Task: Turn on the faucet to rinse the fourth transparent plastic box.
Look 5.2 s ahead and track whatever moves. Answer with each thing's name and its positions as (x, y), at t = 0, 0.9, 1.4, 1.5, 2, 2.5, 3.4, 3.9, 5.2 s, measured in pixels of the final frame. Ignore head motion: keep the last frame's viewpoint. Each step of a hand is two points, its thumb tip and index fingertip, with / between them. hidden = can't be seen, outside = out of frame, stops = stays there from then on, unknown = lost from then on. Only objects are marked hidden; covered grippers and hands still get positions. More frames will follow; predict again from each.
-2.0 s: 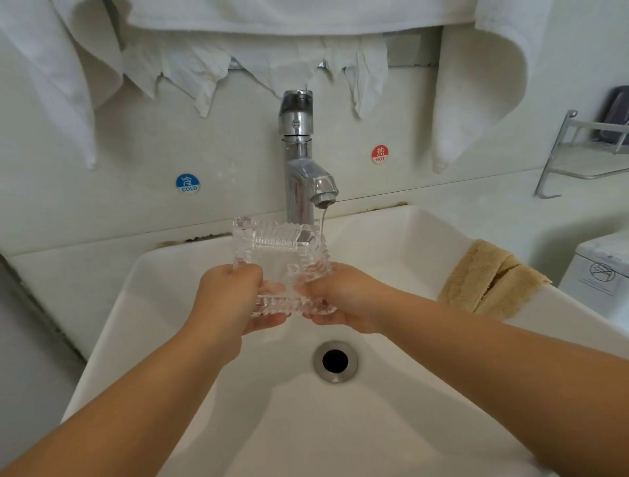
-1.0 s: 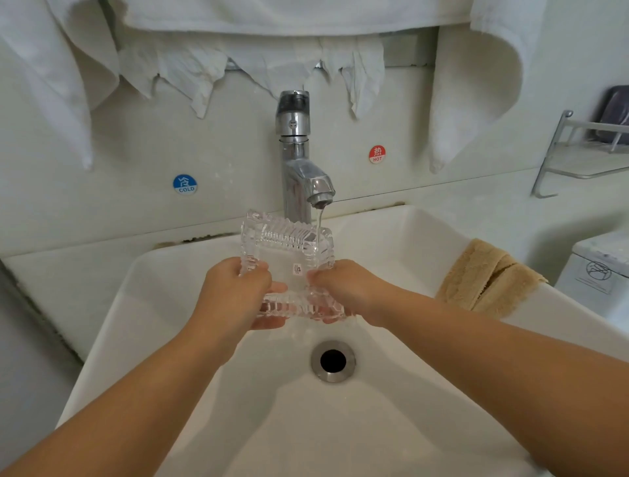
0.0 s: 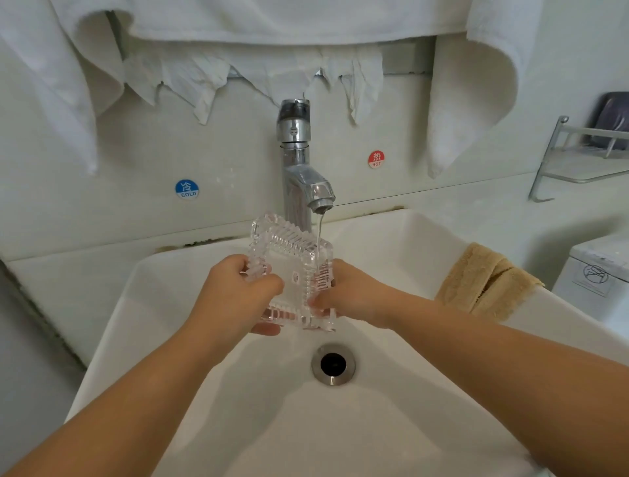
clear ribbed square box: (291, 273) (300, 277) (298, 274) (296, 273) (298, 268) (294, 267) (283, 251) (278, 248) (289, 266)
left hand: (282, 282)/(276, 275) (305, 280)/(295, 274) (299, 274)/(292, 268) (297, 272)/(290, 267) (296, 270)/(290, 265) (288, 268)/(287, 264) (273, 259)/(275, 255) (264, 262)/(267, 244) (284, 270)/(286, 271)
right hand: (313, 303)/(306, 298) (317, 248)/(331, 282) (317, 244)/(328, 277) (326, 240)/(331, 275) (324, 241)/(327, 273) (317, 251)/(318, 278) (307, 281)/(296, 270) (303, 276)/(292, 262) (323, 262)/(319, 272)

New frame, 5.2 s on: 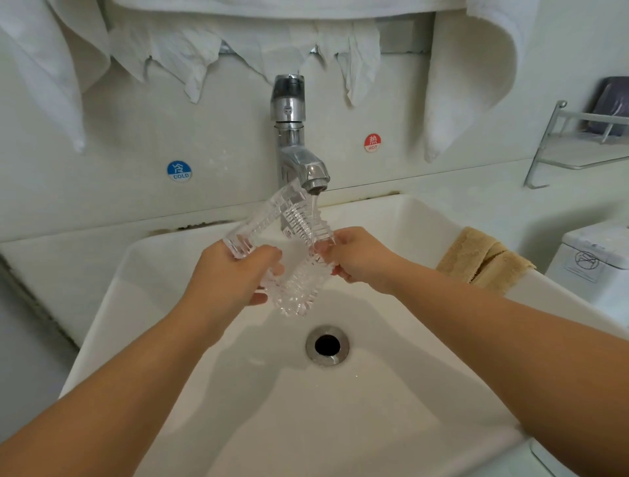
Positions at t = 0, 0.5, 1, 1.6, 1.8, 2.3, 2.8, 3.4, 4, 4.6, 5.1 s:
clear ribbed square box: (283, 249) (288, 267) (287, 253) (279, 240) (275, 236) (286, 242) (290, 243) (297, 248) (277, 236) (281, 250) (286, 269)
left hand: (278, 252)/(280, 253) (278, 286)/(287, 285) (286, 277)/(288, 261) (285, 266)/(275, 247) (281, 260)/(273, 243) (291, 266)/(283, 246) (298, 267)/(289, 246) (291, 268)/(293, 247) (261, 265)/(263, 232) (278, 263)/(274, 258) (270, 276)/(272, 274)
right hand: (318, 246)/(314, 256) (313, 265)/(311, 249) (310, 231)/(312, 241) (300, 230)/(300, 249) (291, 279)/(285, 244) (309, 232)/(307, 264) (311, 220)/(324, 259) (312, 214)/(326, 261) (296, 273)/(289, 260) (323, 252)/(306, 248) (318, 232)/(308, 226)

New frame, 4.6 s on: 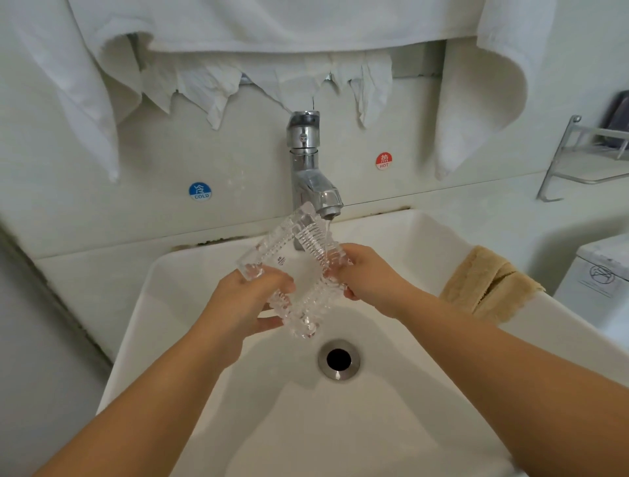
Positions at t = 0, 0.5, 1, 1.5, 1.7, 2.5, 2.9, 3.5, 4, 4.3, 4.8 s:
clear ribbed square box: (296, 269) (300, 287) (282, 272) (285, 273) (281, 263) (301, 271) (295, 263) (328, 265) (321, 271) (298, 308) (313, 285)
left hand: (293, 284)/(290, 278) (285, 295)/(287, 292) (270, 273)/(272, 270) (273, 274)/(277, 268) (268, 269)/(272, 263) (279, 279)/(279, 267) (278, 277)/(276, 265) (315, 291)/(320, 306) (271, 282)/(314, 315) (305, 300)/(320, 310) (299, 263)/(301, 276)
right hand: (335, 271)/(319, 267) (330, 251)/(321, 244) (309, 272)/(309, 261) (317, 263)/(311, 265) (309, 275)/(304, 280) (323, 267)/(328, 267) (312, 269)/(313, 282) (355, 245)/(350, 252) (340, 244)/(350, 247) (329, 278)/(320, 266) (350, 271)/(329, 249)

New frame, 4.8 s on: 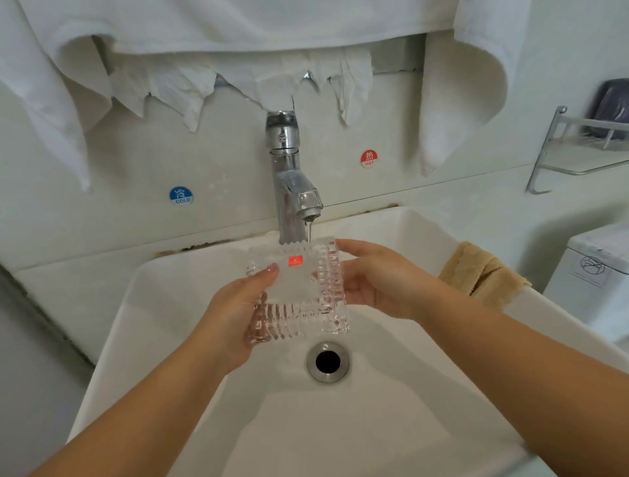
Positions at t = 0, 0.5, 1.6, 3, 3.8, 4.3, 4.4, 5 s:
clear ribbed square box: (297, 288) (308, 290) (322, 275) (307, 275) (273, 277) (288, 284) (275, 277) (282, 282)
left hand: (282, 266)/(285, 280) (277, 258)/(278, 274) (323, 232)/(306, 260) (260, 233)/(279, 271) (227, 239)/(251, 272) (242, 244)/(266, 278) (231, 247)/(262, 277) (239, 254)/(264, 286)
right hand: (335, 272)/(314, 251) (314, 236)/(327, 236) (340, 223)/(344, 220) (307, 252)/(330, 220) (293, 252)/(286, 262) (306, 233)/(310, 275) (297, 248)/(286, 269) (306, 247)/(285, 274)

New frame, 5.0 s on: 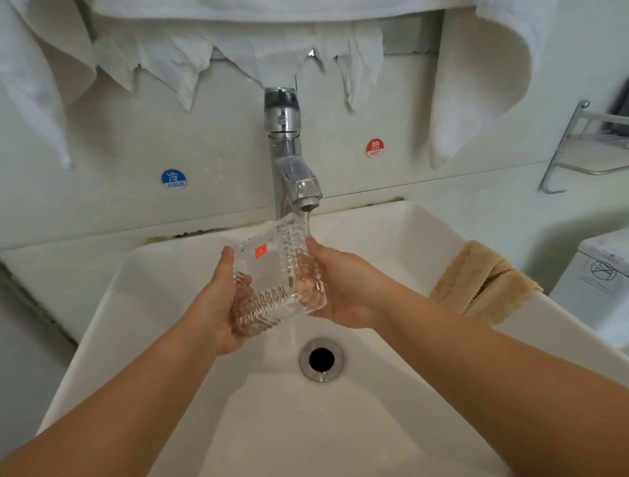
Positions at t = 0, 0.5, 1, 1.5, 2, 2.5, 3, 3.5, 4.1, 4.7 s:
clear ribbed square box: (276, 274) (289, 275) (276, 278) (272, 276) (287, 278) (293, 279) (297, 294) (272, 270) (279, 273) (285, 273)
left hand: (232, 243)/(258, 278) (245, 240)/(262, 278) (231, 245)/(268, 275) (231, 238)/(261, 270) (242, 237)/(269, 268) (249, 230)/(266, 274) (271, 227)/(273, 264) (233, 229)/(258, 266) (250, 232)/(264, 274) (252, 232)/(263, 278)
right hand: (303, 239)/(280, 266) (321, 232)/(294, 264) (292, 256)/(291, 274) (301, 246)/(294, 277) (319, 238)/(293, 265) (331, 231)/(310, 263) (294, 251)/(296, 266) (296, 253)/(288, 264) (299, 243)/(296, 271) (309, 229)/(298, 265)

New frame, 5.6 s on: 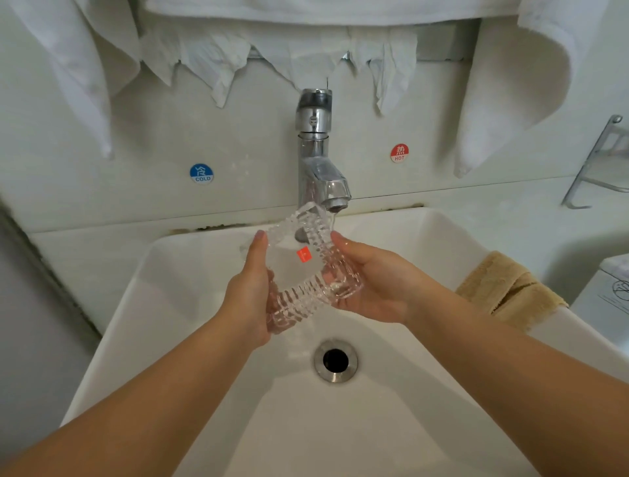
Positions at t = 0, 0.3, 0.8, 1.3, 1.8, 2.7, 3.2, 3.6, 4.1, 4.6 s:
clear ribbed square box: (302, 267) (314, 271) (317, 305) (315, 266) (305, 274) (312, 274) (304, 273) (312, 278) (318, 279) (307, 277)
left hand: (263, 228)/(280, 270) (287, 222)/(282, 269) (325, 246)/(296, 274) (282, 226)/(289, 262) (278, 225)/(282, 271) (299, 218)/(288, 256) (278, 223)/(281, 267) (281, 234)/(287, 279) (286, 236)/(301, 273) (267, 237)/(295, 276)
right hand: (326, 235)/(305, 251) (349, 223)/(319, 268) (320, 273)/(351, 280) (330, 240)/(327, 248) (321, 243)/(314, 270) (342, 218)/(320, 274) (306, 240)/(312, 266) (338, 223)/(344, 270) (339, 222)/(317, 261) (319, 240)/(302, 258)

